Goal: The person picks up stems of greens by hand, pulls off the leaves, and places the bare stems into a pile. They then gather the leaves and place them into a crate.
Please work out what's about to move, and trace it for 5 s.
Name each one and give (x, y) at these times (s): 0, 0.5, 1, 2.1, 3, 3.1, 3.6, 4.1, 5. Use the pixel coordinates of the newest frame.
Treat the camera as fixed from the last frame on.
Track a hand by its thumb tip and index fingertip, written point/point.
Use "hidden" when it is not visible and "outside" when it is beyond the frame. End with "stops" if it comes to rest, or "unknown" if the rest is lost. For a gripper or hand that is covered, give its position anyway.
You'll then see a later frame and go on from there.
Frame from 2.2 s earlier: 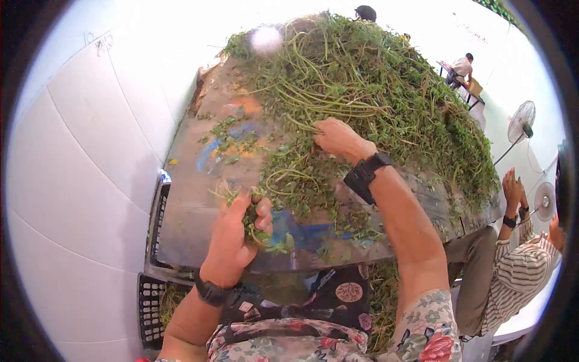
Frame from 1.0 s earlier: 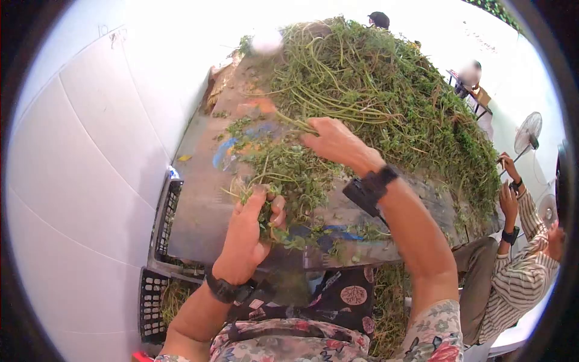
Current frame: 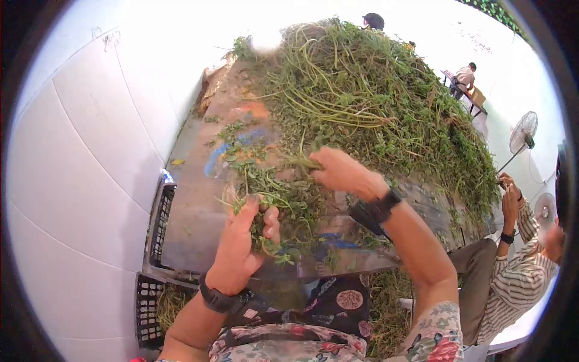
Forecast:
bunch of bare stems: (308, 164) (367, 164) (330, 134) (334, 163) (409, 224) (409, 224) (415, 223) (414, 220) (423, 215)
handful of plucked leaves: (260, 224) (259, 223) (261, 223) (258, 168) hidden hidden hidden hidden hidden
small heap of plucked leaves: (289, 199) (289, 199) (289, 199) (289, 199) (289, 199) (289, 199) (243, 174) (226, 168) (221, 169)
left hand: (252, 196)/(261, 201) (253, 197)/(260, 205) (254, 196)/(261, 205) (273, 174)/(264, 160) (268, 240)/(316, 188) (281, 239)/(330, 195) (258, 203)/(277, 174) (228, 217)/(250, 177) (246, 261)/(264, 228)
right hand: (317, 173)/(315, 163) (368, 173)/(369, 166) (340, 146)/(335, 140) (336, 177)/(340, 175) (405, 228)/(406, 220) (405, 228)/(405, 220) (409, 226)/(408, 223) (413, 221)/(413, 219) (420, 218)/(416, 219)

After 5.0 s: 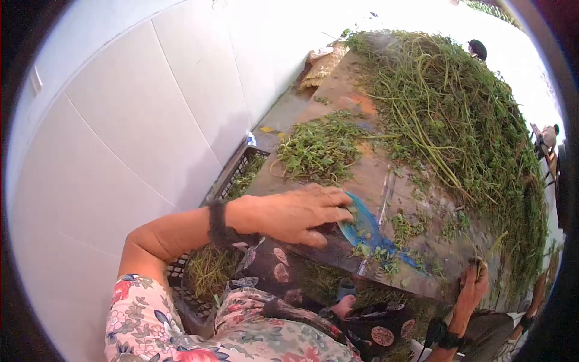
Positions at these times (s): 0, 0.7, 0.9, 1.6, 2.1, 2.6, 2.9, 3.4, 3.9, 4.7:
bunch of bare stems: (479, 262) (480, 263) (479, 263) (486, 260) (375, 266) (292, 192) (293, 199) (296, 200) (298, 199) (294, 193)
bunch of long leafy stems: (439, 158) (439, 158) (439, 158) (439, 158) (439, 158) (439, 158) (439, 158) (506, 118) (468, 179) (468, 179)
left hand: (319, 241)/(350, 217) (329, 262)/(359, 236) (319, 224)/(341, 206) (350, 245)/(350, 237) (397, 281)/(401, 266) (292, 167)/(299, 182) (307, 182)/(308, 187) (311, 188)/(312, 195) stops
right hand: (475, 264)/(471, 263) (475, 264)/(471, 264) (474, 265)/(473, 262) (477, 264)/(474, 261) (368, 281)/(362, 267) (433, 236)/(429, 230) (448, 175)/(454, 171) (541, 175)/(533, 170) (493, 203)/(494, 189) (377, 164)/(380, 136)

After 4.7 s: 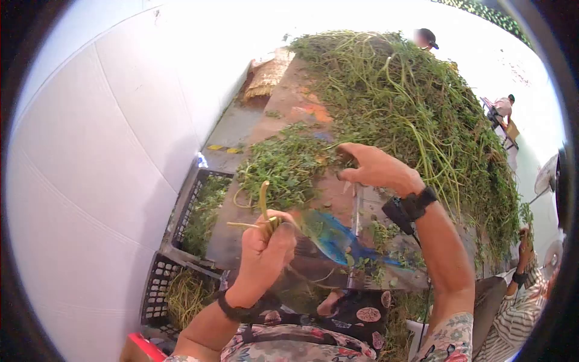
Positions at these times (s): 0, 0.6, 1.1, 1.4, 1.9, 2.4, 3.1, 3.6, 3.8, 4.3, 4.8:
bunch of bare stems: (271, 228) (261, 230) (267, 229) (270, 232) (269, 230) (272, 230) (275, 235) (274, 230) (277, 232) (267, 228) (159, 249)
bunch of long leafy stems: (432, 163) (432, 163) (432, 163) (432, 163) (461, 186) (432, 206) (430, 198) (440, 198) (443, 199) (449, 195) (453, 182)
small heap of plucked leaves: (285, 167) (215, 171) hidden hidden hidden hidden hidden hidden hidden hidden (205, 222)
left hand: (289, 223)/(289, 229) (279, 227)/(282, 231) (284, 226)/(283, 228) (285, 223)/(283, 224) (278, 220)/(279, 224) (278, 218)/(282, 228) (290, 222)/(289, 230) (291, 221)/(290, 227) (294, 225)/(290, 228) (278, 213)/(284, 223) (157, 225)/(167, 234)
right hand: (344, 177)/(342, 146) (240, 148)/(244, 121) (351, 211)/(345, 184) (451, 216)/(466, 193) (487, 222)/(479, 227) (448, 245)/(448, 237) (442, 251)/(445, 245) (445, 254)/(449, 248) (443, 253)/(447, 247) (451, 250)/(450, 246) (456, 245)/(454, 245)

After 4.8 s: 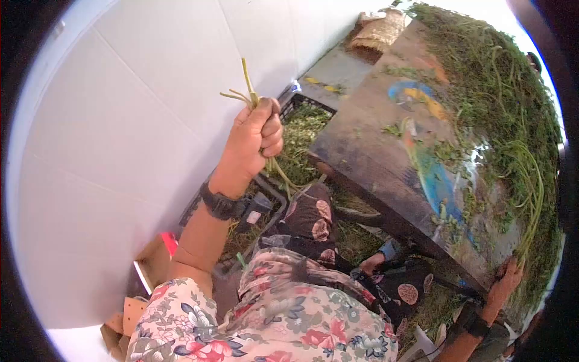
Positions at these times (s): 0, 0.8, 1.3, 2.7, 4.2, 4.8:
bunch of long leafy stems: (532, 195) (532, 197) (528, 199) (510, 201) hidden (543, 160)
left hand: (268, 101)/(276, 114) (261, 128)/(264, 127) (405, 158)/(412, 151) (405, 172)/(425, 151) unknown

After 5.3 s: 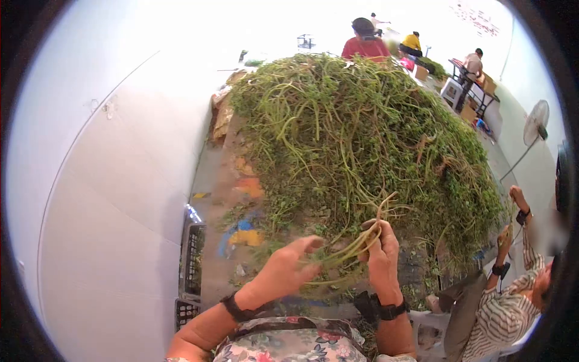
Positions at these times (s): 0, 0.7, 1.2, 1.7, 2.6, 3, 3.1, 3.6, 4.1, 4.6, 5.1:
bunch of long leafy stems: (348, 251) (305, 276) (294, 276) (282, 270) (312, 271) (286, 276) (290, 277) (366, 225) (279, 232) (255, 212) (285, 235)
stringy root ends: (382, 208) (304, 253) (293, 245) (263, 214) (292, 235) (274, 223) (278, 231) hidden hidden hidden hidden
left hand: (319, 266)/(320, 243) (301, 256)/(298, 249) (291, 245)/(291, 242) (277, 218)/(275, 217) (289, 232)/(287, 230) (282, 224)/(281, 220) (284, 232)/(282, 227) (192, 237)/(191, 229) (290, 255)/(309, 247) (261, 224)/(267, 224) (282, 246)/(283, 247)
right hand: (364, 232)/(361, 226) (312, 264)/(310, 254) (301, 248)/(295, 259) (293, 238)/(295, 228) (335, 208)/(330, 205) (291, 252)/(286, 246) (298, 243)/(293, 239) (435, 186)/(426, 190) (325, 247)/(314, 252) (278, 297)/(276, 281) (291, 244)/(291, 238)

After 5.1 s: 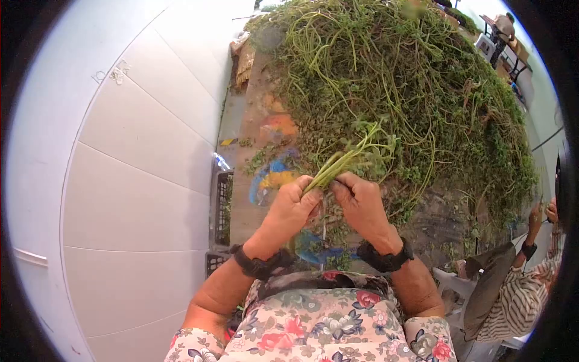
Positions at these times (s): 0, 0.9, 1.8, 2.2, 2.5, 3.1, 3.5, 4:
bunch of long leafy stems: (327, 176) (326, 171) (329, 172) (330, 172) (344, 181) (350, 191) (350, 195) (342, 199)
left hand: (323, 190)/(325, 191) (317, 184)/(324, 188) (320, 193)/(318, 194) (317, 188)/(310, 189) (330, 200)/(324, 198) (332, 210)/(326, 209) (332, 214)/(326, 213) (322, 214)/(319, 215)
right hand: (334, 186)/(334, 179) (360, 172)/(360, 166) (355, 184)/(359, 187) (434, 170)/(428, 163) (385, 180)/(387, 172) (385, 201)/(377, 202) (406, 203)/(400, 188) (387, 214)/(386, 207)

